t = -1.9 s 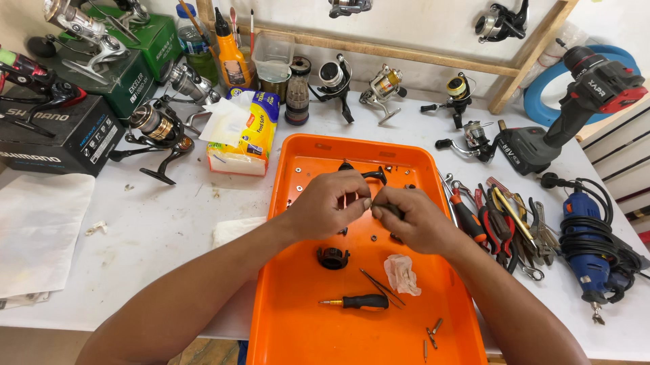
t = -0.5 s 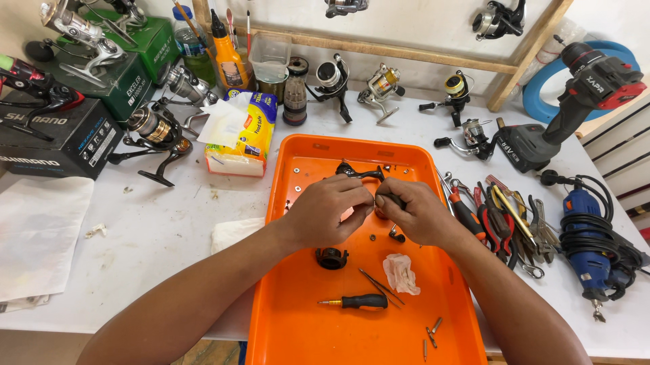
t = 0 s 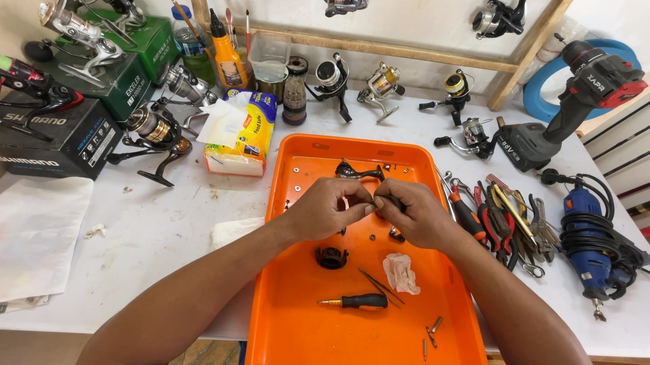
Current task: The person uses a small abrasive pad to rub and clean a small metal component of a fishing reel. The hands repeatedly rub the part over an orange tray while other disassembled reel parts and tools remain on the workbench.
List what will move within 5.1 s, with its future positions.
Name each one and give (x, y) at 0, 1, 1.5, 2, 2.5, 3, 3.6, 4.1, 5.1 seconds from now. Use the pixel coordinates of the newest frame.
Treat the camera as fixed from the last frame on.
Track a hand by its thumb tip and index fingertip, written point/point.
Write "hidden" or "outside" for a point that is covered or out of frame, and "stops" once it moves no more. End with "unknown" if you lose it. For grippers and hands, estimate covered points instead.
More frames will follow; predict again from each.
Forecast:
small dark abrasive pad: (392, 201) (380, 205) (378, 209) (386, 210) (394, 212) (397, 206) (395, 202) (382, 205) (382, 212)
left hand: (370, 207)/(372, 206) (368, 211)/(371, 213) (370, 211)/(371, 219) (367, 216)/(370, 224) (368, 224)/(369, 232) (372, 218)/(371, 221) (371, 207)/(372, 208) (369, 205)/(371, 205) (369, 211)/(369, 213)
right hand: (378, 198)/(373, 205) (378, 204)/(383, 219) (377, 209)/(375, 219) (383, 211)/(376, 215) (377, 223)/(373, 225) (379, 206)/(378, 214) (377, 200)/(378, 207) (379, 198)/(376, 209) (383, 204)/(380, 216)

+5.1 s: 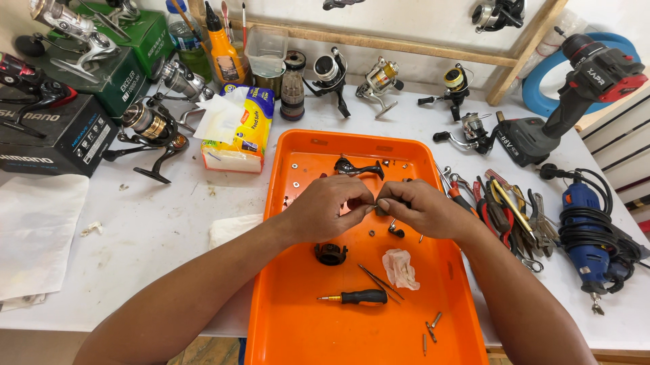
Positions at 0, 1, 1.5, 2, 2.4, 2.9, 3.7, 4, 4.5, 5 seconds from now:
right hand: (382, 200)/(379, 212) (377, 215)/(386, 228) (389, 198)/(376, 204) (379, 214)/(370, 217) (381, 214)/(371, 219) (381, 215)/(373, 218) (378, 204)/(372, 204) (382, 202)/(373, 210) (384, 206)/(375, 212) (376, 210)/(371, 207)

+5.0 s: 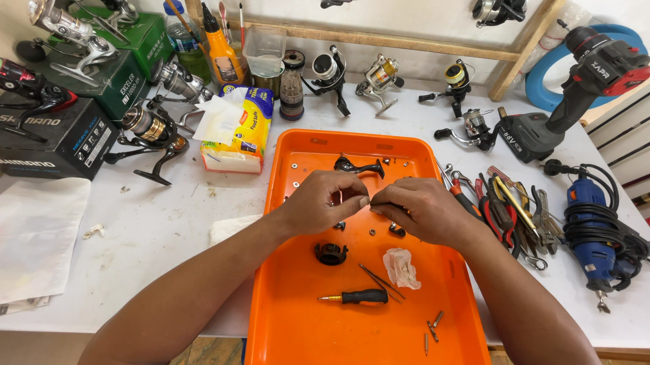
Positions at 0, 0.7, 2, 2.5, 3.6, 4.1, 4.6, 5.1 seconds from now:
small dark abrasive pad: (384, 206) (379, 191) (380, 194) (382, 198) (389, 204) (378, 201) (377, 205) (378, 206)
small thin metal reel part: (370, 204) (367, 194) (368, 197) (369, 198) (373, 189) (371, 200) (373, 202) (375, 205)
right hand: (375, 208)/(369, 205) (375, 196)/(375, 183) (380, 193)/(371, 191) (376, 203)/(373, 195) (391, 200)/(383, 206) (375, 201)/(376, 195) (376, 209)/(378, 201) (377, 209)/(377, 200)

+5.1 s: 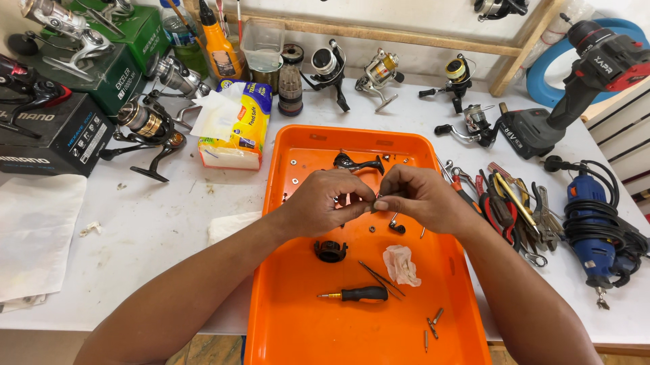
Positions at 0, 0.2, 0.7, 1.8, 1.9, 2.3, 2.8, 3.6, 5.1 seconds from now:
left hand: (371, 205)/(374, 203) (373, 205)/(375, 197) (371, 205)/(375, 200) (372, 211)/(375, 216) (373, 212)/(375, 217) (372, 212)/(375, 216) (373, 213)/(373, 215) (373, 204)/(377, 201) (367, 197)/(370, 200)
right hand: (377, 207)/(377, 198) (385, 194)/(382, 189) (374, 209)/(374, 196) (380, 220)/(372, 188) (376, 224)/(368, 193) (373, 225)/(365, 193) (383, 218)/(376, 183) (381, 212)/(378, 199) (373, 202)/(374, 192)

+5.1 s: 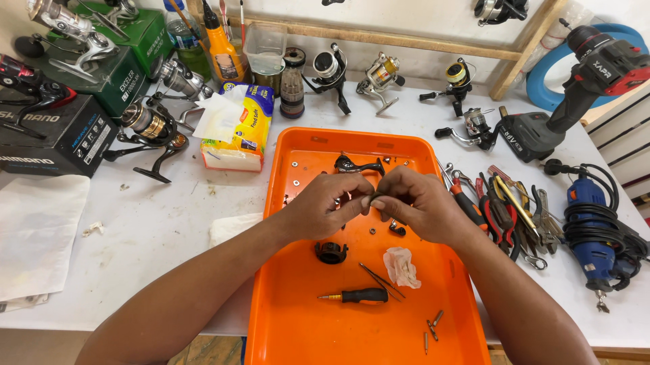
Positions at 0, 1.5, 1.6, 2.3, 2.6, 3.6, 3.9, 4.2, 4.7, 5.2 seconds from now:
small dark abrasive pad: (376, 198) (378, 201) (379, 203) (384, 208) (380, 213) (387, 195) (378, 213) (386, 202) (393, 191) (397, 193)
left hand: (369, 198)/(371, 202) (370, 197)/(371, 204) (370, 197)/(371, 206) (374, 213)/(374, 221) (373, 208)/(373, 209) (369, 201)/(369, 206) (371, 205)/(369, 213) (371, 203)/(370, 203) (372, 198)/(372, 195) (370, 196)/(369, 192)
right hand: (375, 203)/(375, 194) (380, 201)/(376, 201) (381, 203)/(375, 203) (385, 208)/(379, 208) (379, 217)/(375, 220) (391, 197)/(387, 191) (378, 216)/(380, 209) (392, 201)/(386, 198) (398, 190)/(391, 186) (381, 194)/(377, 189)

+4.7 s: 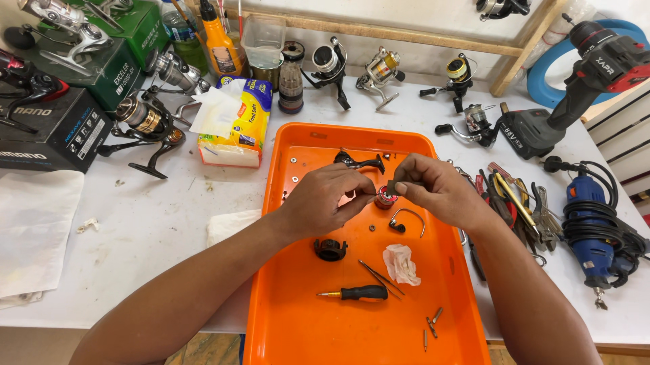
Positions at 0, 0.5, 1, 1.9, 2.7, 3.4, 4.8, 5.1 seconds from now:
right hand: (397, 186)/(391, 182) (380, 190)/(377, 186) (379, 196)/(375, 198) (377, 189)/(380, 201) (387, 190)/(383, 196) (374, 190)/(377, 193) (374, 194)/(378, 197) (375, 189)/(382, 193)

